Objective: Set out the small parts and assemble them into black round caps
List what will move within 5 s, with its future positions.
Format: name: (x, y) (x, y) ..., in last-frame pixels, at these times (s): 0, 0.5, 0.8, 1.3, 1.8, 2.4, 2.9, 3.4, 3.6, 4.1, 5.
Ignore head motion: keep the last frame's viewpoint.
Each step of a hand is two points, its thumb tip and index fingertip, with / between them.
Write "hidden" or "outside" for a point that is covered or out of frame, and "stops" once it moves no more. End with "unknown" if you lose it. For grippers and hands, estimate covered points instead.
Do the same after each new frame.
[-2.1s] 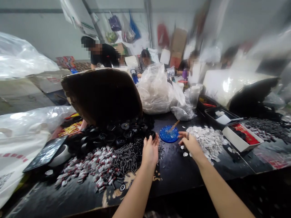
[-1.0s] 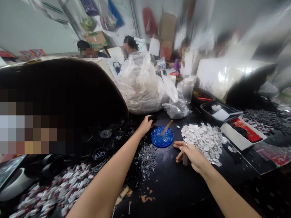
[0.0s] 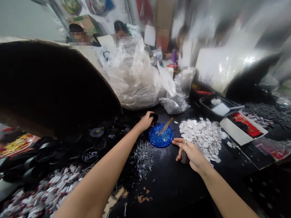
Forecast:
black round cap: (154, 117) (154, 120) (122, 151) outside outside outside outside (39, 206) (32, 191) (32, 190) outside
small screwdriver with red and black handle: (185, 155) (196, 170) (184, 199) (129, 216) (127, 197) (101, 217) outside outside outside (89, 207) outside
left hand: (155, 116)/(154, 113) (155, 117)/(155, 115) (119, 150)/(124, 149) outside outside/(90, 217) outside outside unknown
right hand: (178, 143)/(174, 141) (186, 155)/(181, 151) (170, 181)/(166, 174) (123, 210)/(129, 190) (104, 213)/(119, 213) outside outside outside outside outside/(82, 201) outside

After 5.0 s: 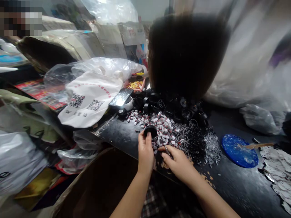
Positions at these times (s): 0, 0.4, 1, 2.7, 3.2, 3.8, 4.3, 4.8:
black round cap: (150, 132) (167, 153) (173, 159) (199, 164) (204, 164) (211, 164) (217, 166) (216, 171)
small screwdriver with red and black handle: (169, 153) hidden hidden (248, 176) (260, 175) (275, 173) (258, 174) (255, 188)
small metal spring: hidden hidden (180, 160) (228, 165) (255, 154) (252, 162) (233, 165) (234, 176)
left hand: (147, 134)/(147, 132) (165, 154)/(163, 148) (172, 159)/(172, 154) (199, 165)/(193, 155) unknown
right hand: (162, 157)/(156, 156) (184, 145)/(179, 140) (182, 164)/(175, 158) (236, 167)/(235, 167) (260, 156)/(261, 159) (259, 162)/(258, 167) (240, 165)/(238, 169) (235, 178)/(230, 176)

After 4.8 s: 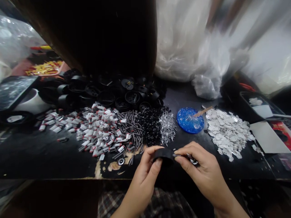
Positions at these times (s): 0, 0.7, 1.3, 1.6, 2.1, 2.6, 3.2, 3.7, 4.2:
black round cap: (163, 156) (137, 155) (145, 154) (142, 157) (149, 167) (152, 172) (150, 168) (141, 161) (145, 169)
small screwdriver with red and black handle: (193, 160) (161, 149) (170, 158) (169, 163) (173, 166) (176, 170) (169, 175) (164, 166) (171, 172)
left hand: (160, 156)/(162, 150) (137, 153)/(139, 147) (145, 153)/(145, 150) (140, 157)/(141, 150) (146, 163)/(150, 156) (151, 165)/(156, 161) (150, 162)/(153, 157) (140, 157)/(143, 152) (145, 171)/(148, 163)
right hand: (177, 158)/(174, 157) (159, 148)/(158, 146) (157, 155)/(156, 156) (159, 158)/(157, 157) (157, 167)/(158, 169) (158, 171)/(163, 178) (161, 171)/(157, 171) (157, 173)/(154, 163) (159, 181)/(156, 180)

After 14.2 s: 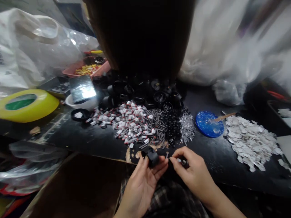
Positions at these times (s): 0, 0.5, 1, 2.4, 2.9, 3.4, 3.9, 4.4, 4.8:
black round cap: (150, 156) (169, 152) (172, 149) hidden hidden (200, 151) (195, 146) (194, 143) (185, 143)
small screwdriver with red and black handle: (183, 162) (194, 150) (194, 155) hidden hidden hidden hidden hidden (207, 158)
small flat silver-white plate: hidden hidden hidden hidden hidden hidden (233, 138) (217, 145) (193, 151)
left hand: (150, 157)/(156, 155) (168, 151)/(167, 146) (174, 148)/(172, 143) unknown
right hand: (171, 159)/(171, 162) (191, 146)/(189, 146) (186, 152)/(185, 153) (191, 152)/(195, 153) unknown

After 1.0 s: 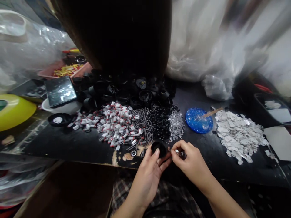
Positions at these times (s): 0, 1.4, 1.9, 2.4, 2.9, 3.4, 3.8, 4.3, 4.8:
black round cap: (159, 149) hidden hidden (188, 149) (184, 144) (182, 142) (173, 142) (175, 145) (177, 149)
small screwdriver with red and black handle: (181, 154) hidden hidden hidden hidden hidden (194, 156) (191, 159) hidden
small flat silver-white plate: hidden hidden hidden hidden (223, 134) (206, 141) (181, 150) (180, 148) (179, 150)
right hand: (173, 152)/(172, 153) (176, 152)/(182, 152) unknown

